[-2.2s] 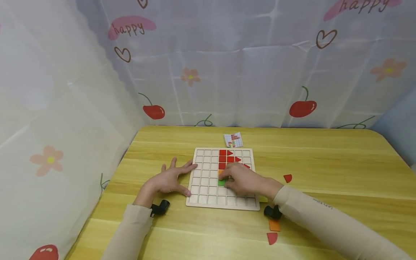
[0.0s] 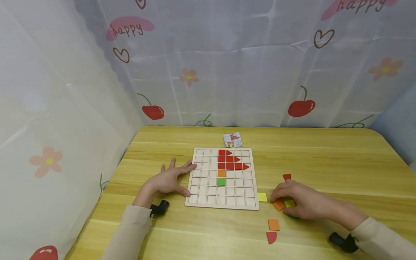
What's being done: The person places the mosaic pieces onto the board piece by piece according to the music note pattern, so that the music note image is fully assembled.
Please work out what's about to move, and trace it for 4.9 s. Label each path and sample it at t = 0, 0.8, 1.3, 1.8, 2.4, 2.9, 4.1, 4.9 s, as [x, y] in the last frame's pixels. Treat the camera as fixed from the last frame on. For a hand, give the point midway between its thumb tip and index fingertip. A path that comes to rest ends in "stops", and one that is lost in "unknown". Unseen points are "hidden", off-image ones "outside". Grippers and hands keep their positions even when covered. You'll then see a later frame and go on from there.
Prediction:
orange square tile: [279, 205] [275, 204] [257, 196] [243, 191] [226, 191] [222, 190] stops
orange square tile: [274, 225] [274, 225] [274, 225] [274, 225] [265, 224] [262, 224] stops
right hand: [278, 207] [273, 205] [256, 198] [241, 193] [227, 192] [222, 192] [238, 188] [267, 226]

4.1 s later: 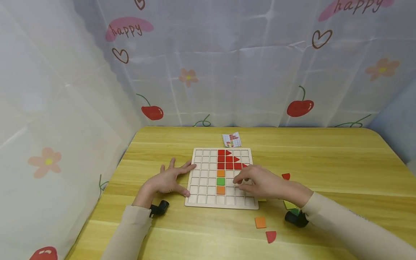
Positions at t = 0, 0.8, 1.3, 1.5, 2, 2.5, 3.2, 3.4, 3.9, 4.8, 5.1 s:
red quarter-circle tile: [270, 236] [270, 236] [271, 237] [271, 236] [268, 225] [250, 198] [226, 196] [224, 198] [220, 200] stops
right hand: [238, 187] [266, 225] [270, 243] [271, 241] [268, 228] [250, 202] [226, 198] [224, 200] [219, 201] [232, 196] [243, 195]

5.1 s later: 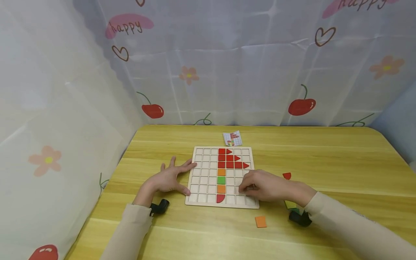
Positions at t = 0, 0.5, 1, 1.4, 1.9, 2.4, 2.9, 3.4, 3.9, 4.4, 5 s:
yellow square tile: [291, 204] [291, 204] [291, 204] [293, 204] [294, 202] [287, 195] [267, 192] [246, 192] [226, 192] [212, 197] [210, 199]
right hand: [243, 194] [265, 192] [287, 200] [294, 204] [295, 205] [288, 197] [268, 193] [248, 194] [229, 194] [215, 199] [212, 200]

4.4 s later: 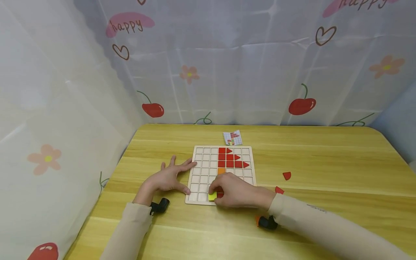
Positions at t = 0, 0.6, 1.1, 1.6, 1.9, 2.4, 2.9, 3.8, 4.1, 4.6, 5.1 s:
yellow square tile: [262, 195] [262, 195] [262, 195] [262, 195] [262, 195] [262, 195] [262, 195] [260, 187] [250, 185] [225, 187] [213, 188]
right hand: [215, 198] [212, 199] [219, 192] [235, 191] [245, 192] [260, 195] [264, 197] [261, 188] [249, 187] [227, 189] [215, 189]

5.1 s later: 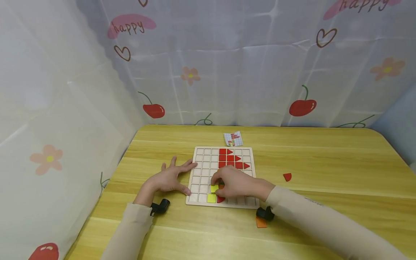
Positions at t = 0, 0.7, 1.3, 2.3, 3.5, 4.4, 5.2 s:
orange square tile: [261, 223] [261, 223] [261, 223] [261, 223] [263, 223] [250, 205] [222, 189]
right hand: [216, 190] [214, 190] [216, 185] [248, 200] [260, 226] [250, 206] [223, 191]

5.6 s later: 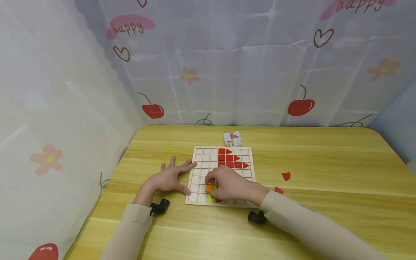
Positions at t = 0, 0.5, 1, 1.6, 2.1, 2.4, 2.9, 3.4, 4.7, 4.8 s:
red quarter-circle tile: [279, 191] [279, 191] [279, 191] [279, 191] [279, 191] [279, 191] [279, 191] [282, 193] [252, 179] [248, 178]
right hand: [209, 189] [203, 188] [203, 189] [212, 188] [236, 187] [252, 184] [273, 190] [282, 194] [253, 181] [249, 180]

